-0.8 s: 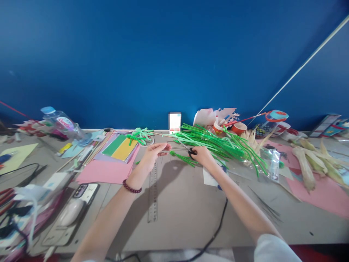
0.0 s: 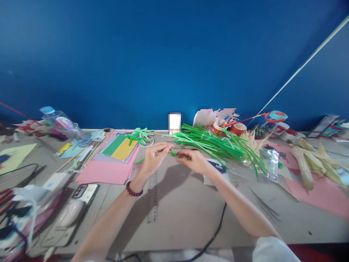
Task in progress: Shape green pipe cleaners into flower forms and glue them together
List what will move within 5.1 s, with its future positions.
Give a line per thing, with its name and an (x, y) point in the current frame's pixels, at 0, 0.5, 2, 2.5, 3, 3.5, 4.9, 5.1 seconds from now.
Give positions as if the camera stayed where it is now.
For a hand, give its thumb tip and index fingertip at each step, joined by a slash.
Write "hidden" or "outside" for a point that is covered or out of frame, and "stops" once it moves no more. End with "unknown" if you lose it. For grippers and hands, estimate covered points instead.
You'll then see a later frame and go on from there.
left hand: (170, 148)/(173, 148) (163, 142)/(165, 142) (173, 152)/(174, 153) (177, 156)/(178, 158) (180, 160)/(180, 160) (179, 159)/(180, 162) (177, 158)/(178, 157) (174, 158)/(176, 150)
right hand: (179, 158)/(177, 157) (181, 144)/(178, 146) (214, 171)/(211, 172) (184, 154)/(180, 153) (185, 159)/(184, 163) (186, 159)/(183, 160) (188, 155)/(185, 157) (192, 153)/(189, 157)

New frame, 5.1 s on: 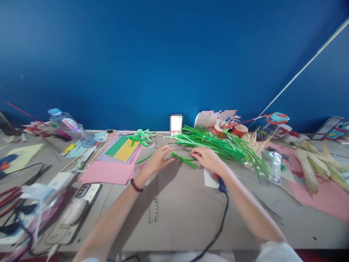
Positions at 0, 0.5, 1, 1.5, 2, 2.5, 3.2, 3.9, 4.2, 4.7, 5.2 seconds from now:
green pipe cleaner flower with stems: (183, 159) (184, 164) (183, 154) (178, 156) (180, 168) (180, 164) (180, 163) stops
left hand: (175, 159)/(178, 151) (177, 163)/(179, 164) (179, 153)/(179, 153) (178, 156)/(179, 156) (185, 162)/(183, 167) (185, 157)/(182, 163) (184, 157)/(181, 165) (183, 156)/(182, 164) stops
right hand: (193, 155)/(190, 158) (187, 168)/(186, 171) (184, 161)/(181, 163) (181, 167)/(180, 171) (189, 162)/(187, 164) (187, 157)/(187, 161) (187, 156)/(187, 160) (187, 157)/(186, 159) stops

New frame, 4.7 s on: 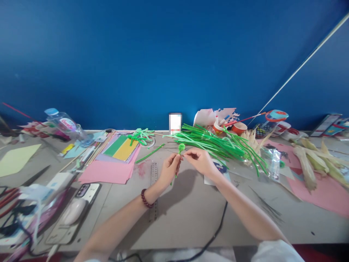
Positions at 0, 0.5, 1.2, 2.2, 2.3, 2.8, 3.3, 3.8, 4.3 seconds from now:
left hand: (181, 155)/(181, 161) (180, 154)/(181, 160) (177, 152)/(178, 158) (174, 150)/(176, 156) (174, 150)/(176, 156) (174, 151)/(176, 156) (174, 150)/(175, 156) (181, 155)/(181, 162) (185, 157)/(186, 159)
right hand: (186, 156)/(183, 158) (185, 155)/(183, 157) (184, 152)/(181, 154) (184, 153)/(184, 155) (184, 153)/(184, 155) (184, 153)/(184, 155) (188, 148)/(185, 151) (185, 153)/(182, 153) (185, 154)/(184, 155)

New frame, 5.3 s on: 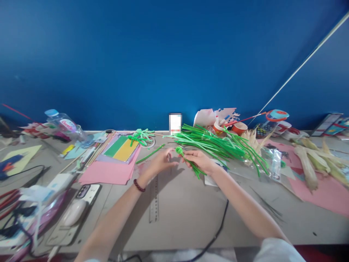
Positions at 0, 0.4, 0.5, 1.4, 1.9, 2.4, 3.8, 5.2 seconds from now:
green pipe cleaner flower with stems: (188, 160) (186, 166) (186, 166) (177, 158) (182, 159) (181, 160) (184, 162) (179, 159)
left hand: (178, 163)/(175, 153) (178, 163)/(183, 160) (178, 163)/(182, 160) (177, 159)/(178, 162) (178, 161)/(183, 159) (178, 160)/(180, 162) (179, 161)/(182, 163) (183, 157)/(184, 156)
right hand: (183, 156)/(181, 159) (181, 165)/(178, 167) (180, 164)/(178, 167) (182, 162)/(179, 162) (186, 159)/(183, 164) (184, 159)/(180, 162) (185, 163)/(184, 170) (182, 156)/(182, 156)

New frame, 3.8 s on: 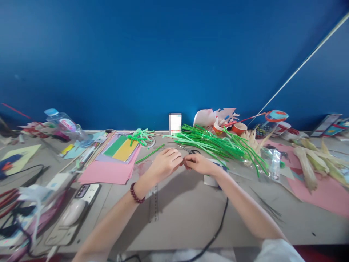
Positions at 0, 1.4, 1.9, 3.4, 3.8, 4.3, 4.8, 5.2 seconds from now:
green pipe cleaner flower with stems: (184, 162) (179, 159) (175, 157) (166, 147) (168, 149) (173, 154) (172, 155) (174, 151)
blue hot glue gun with orange trigger: (220, 167) (220, 167) (220, 167) (220, 167) (218, 170) (220, 171) (233, 168) (213, 151)
left hand: (179, 161)/(181, 163) (183, 157)/(184, 155) (180, 152)/(179, 154) (170, 144)/(171, 149) (172, 146)/(173, 153) (176, 150)/(178, 155) (177, 151)/(178, 156) (175, 149)/(176, 157)
right hand: (185, 163)/(184, 169) (182, 155)/(181, 156) (184, 153)/(181, 151) (208, 140)/(204, 141) (219, 168)/(226, 183) (219, 177)/(226, 186) (226, 176)/(227, 178) (209, 161)/(205, 157)

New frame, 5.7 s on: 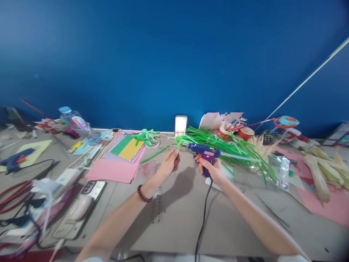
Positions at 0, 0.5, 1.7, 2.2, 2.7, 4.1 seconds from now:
right hand: (200, 158)/(197, 160) (196, 160)/(197, 164) (196, 160)/(198, 166) stops

